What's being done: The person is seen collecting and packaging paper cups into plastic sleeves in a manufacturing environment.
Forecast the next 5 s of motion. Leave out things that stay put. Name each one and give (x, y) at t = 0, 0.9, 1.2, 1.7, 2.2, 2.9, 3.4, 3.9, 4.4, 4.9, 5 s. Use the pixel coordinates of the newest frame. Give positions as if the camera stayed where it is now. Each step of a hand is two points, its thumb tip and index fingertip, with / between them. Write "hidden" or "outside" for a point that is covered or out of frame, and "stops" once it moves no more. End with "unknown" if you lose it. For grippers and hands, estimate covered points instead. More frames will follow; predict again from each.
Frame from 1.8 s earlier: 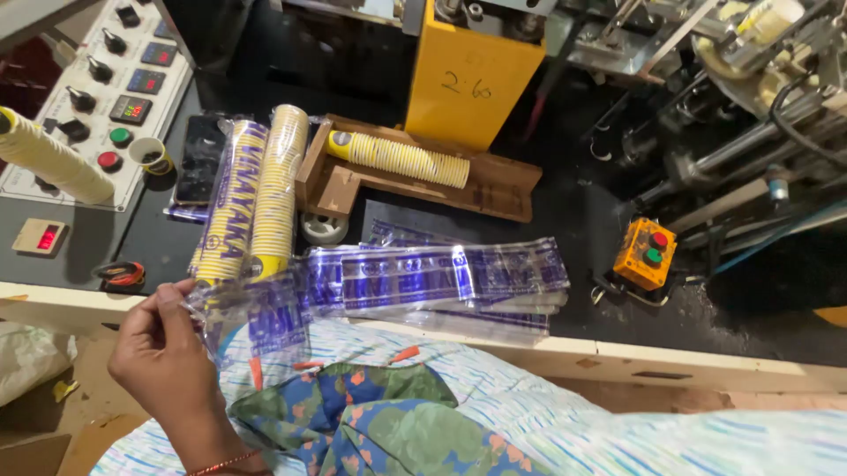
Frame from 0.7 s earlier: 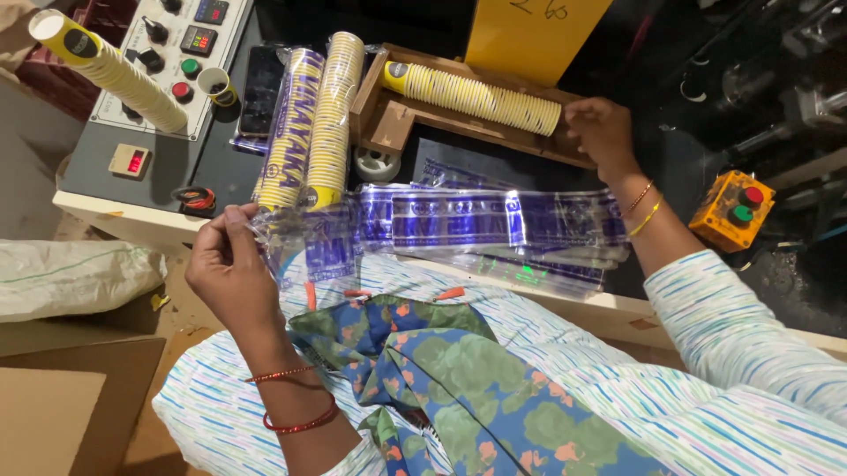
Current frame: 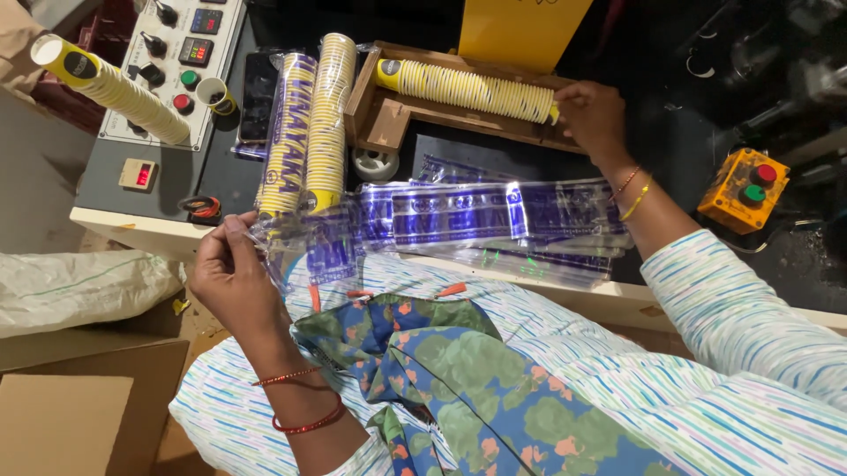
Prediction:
clear plastic sleeve with purple print: (318, 243) (316, 249) (349, 284) (384, 242) (440, 250) (369, 235) (322, 215) (317, 206) (270, 204) (286, 209) (277, 211)
long stack of yellow paper cups: (466, 91) (466, 91) (466, 91) (442, 107) (407, 117) (251, 473) (278, 454) (305, 454) outside (339, 396) (278, 454)
yellow paper cup: (556, 112) (574, 120) (574, 125) (576, 110) stops
yellow paper cup: hidden hidden hidden hidden hidden hidden hidden outside (145, 429) (311, 246) (229, 253)
left hand: (230, 218)/(250, 217) (229, 223)/(249, 221) (241, 270)/(276, 264) (328, 214)/(328, 216) (430, 219)/(424, 223) (330, 196)/(335, 182) (226, 228)/(261, 210) (225, 228)/(260, 210) (171, 252)/(196, 232) (176, 254)/(205, 229) (180, 253)/(208, 230)
right hand: (563, 104)/(560, 95) (569, 97)/(564, 92) (561, 97)/(558, 92) (516, 144)/(532, 104) (411, 49)/(382, 79) (415, 247)/(359, 194) (364, 300)/(360, 246) (365, 312)/(345, 255) (435, 268)/(440, 210) (451, 222)/(440, 171) (432, 237)/(418, 171)

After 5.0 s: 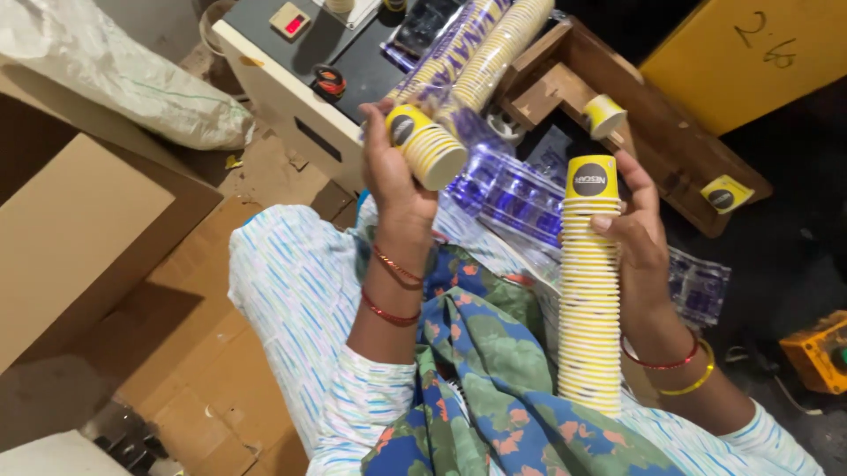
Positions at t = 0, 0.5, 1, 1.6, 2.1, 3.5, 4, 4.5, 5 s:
clear plastic sleeve with purple print: (457, 122) (516, 138) (557, 135) (507, 215) (510, 210) (580, 272) (635, 195) (537, 185) (663, 171)
long stack of yellow paper cups: (590, 288) (549, 309) (564, 279) (574, 272) (578, 277) (582, 282) (637, 191) (539, 182) (667, 169)
yellow paper cup: (727, 194) (727, 194) (727, 194) (727, 194) (727, 194) (727, 194) (829, 166) hidden hidden
left hand: (361, 108)/(391, 103) (410, 97)/(445, 102) (492, 111)/(526, 122) (520, 128)/(533, 108) (521, 138)/(530, 124) (612, 387)/(615, 374) (604, 151)/(614, 134) (700, 204)/(705, 187) (683, 171)/(675, 155)
right hand: (602, 222)/(614, 159) (511, 261)/(529, 176) (531, 227)/(551, 141) (575, 218)/(534, 158) (579, 216)/(539, 163) (719, 269)/(710, 248) (837, 212)/outside (638, 268)/(651, 225) (747, 139)/(737, 125)

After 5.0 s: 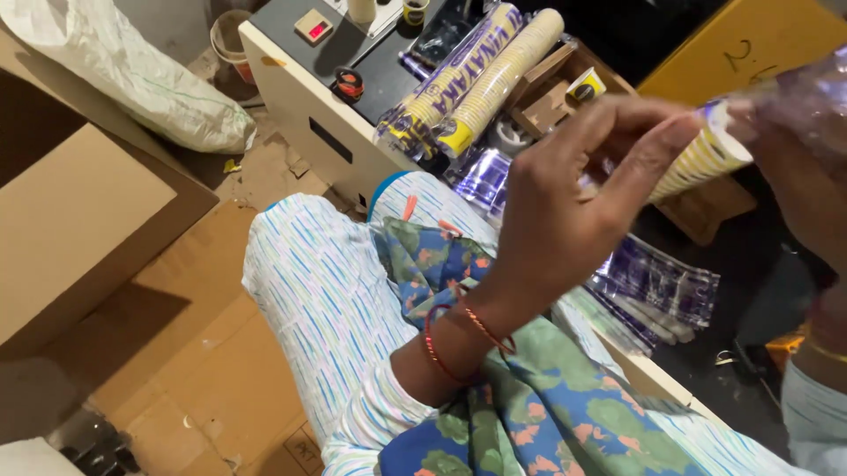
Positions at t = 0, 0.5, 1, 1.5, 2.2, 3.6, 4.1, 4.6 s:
clear plastic sleeve with purple print: (668, 159) (673, 159) (666, 171) (652, 151) (674, 194) (645, 219) (600, 199) (639, 170)
long stack of yellow paper cups: (668, 161) (673, 159) (666, 171) (652, 151) (674, 194) (645, 219) (600, 199) (639, 170)
left hand: (697, 143)/(686, 134) (658, 161)/(680, 160) (635, 169)/(645, 142) (653, 186)/(659, 193) (665, 210)/(696, 190) (654, 177)/(671, 185) (614, 137)/(605, 139) (590, 249)/(583, 180)
right hand: (741, 137)/(733, 124) (697, 213)/(702, 173) (771, 125)/(777, 106) (817, 92)/(806, 79) (718, 230)/(714, 206) (677, 194)/(694, 183) (700, 186)/(693, 211) (772, 115)/(747, 125)

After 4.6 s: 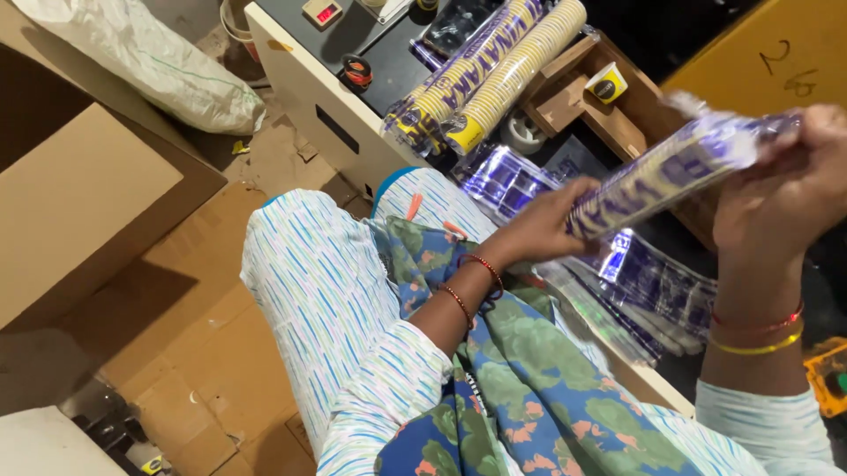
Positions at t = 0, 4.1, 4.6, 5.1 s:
clear plastic sleeve with purple print: (662, 175) (510, 52) stops
long stack of yellow paper cups: (662, 175) (510, 52) stops
shorter stack of yellow paper cups: hidden hidden (711, 132) (725, 108)
left hand: (604, 255)/(600, 181) (436, 69)/(428, 61) (459, 64)/(456, 50) (613, 190)/(624, 150)

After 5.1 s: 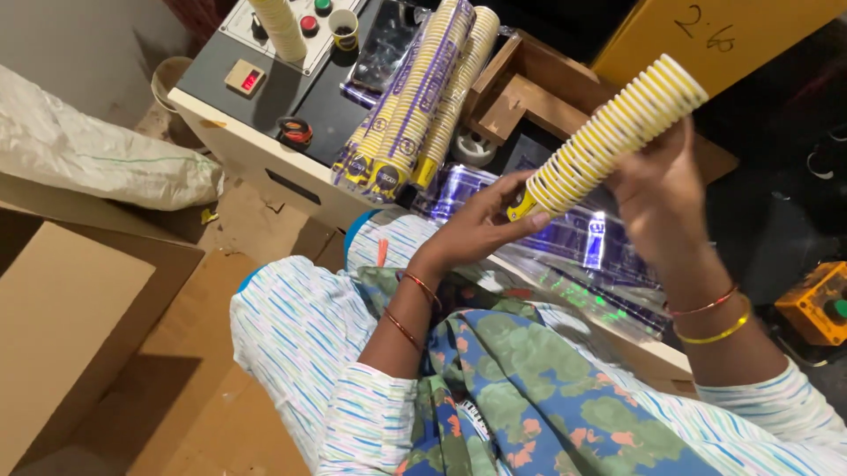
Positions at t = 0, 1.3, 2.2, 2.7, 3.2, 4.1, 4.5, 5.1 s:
shorter stack of yellow paper cups: (609, 139) (624, 113) (551, 108) stops
left hand: (543, 221)/(544, 175) (489, 189)/(482, 175) (229, 169)/(221, 167) (339, 155)/(328, 153) (359, 173)/(349, 174) (360, 201)/(356, 198) stops
right hand: (604, 165)/(629, 107) (614, 104)/(608, 102) (424, 288)/(417, 285) (422, 284)/(416, 281) stops

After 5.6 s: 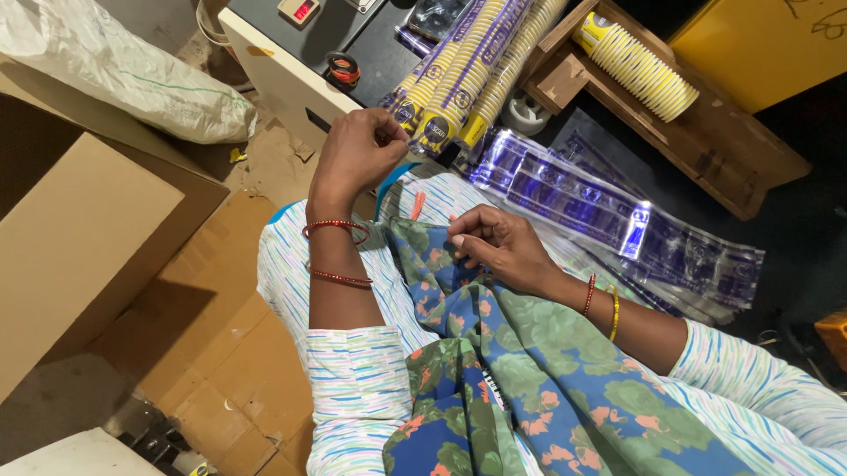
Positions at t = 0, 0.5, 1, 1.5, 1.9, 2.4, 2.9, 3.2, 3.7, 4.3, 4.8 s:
left hand: (402, 142)/(399, 139) (404, 143)/(399, 140) (404, 141)/(397, 140) (405, 141)/(398, 140) (405, 142)/(398, 141) (412, 139)/(398, 140) (405, 140)/(398, 141) (406, 139)/(397, 141) (415, 120)/(400, 125) (422, 93)/(409, 98) (373, 90)/(367, 79)

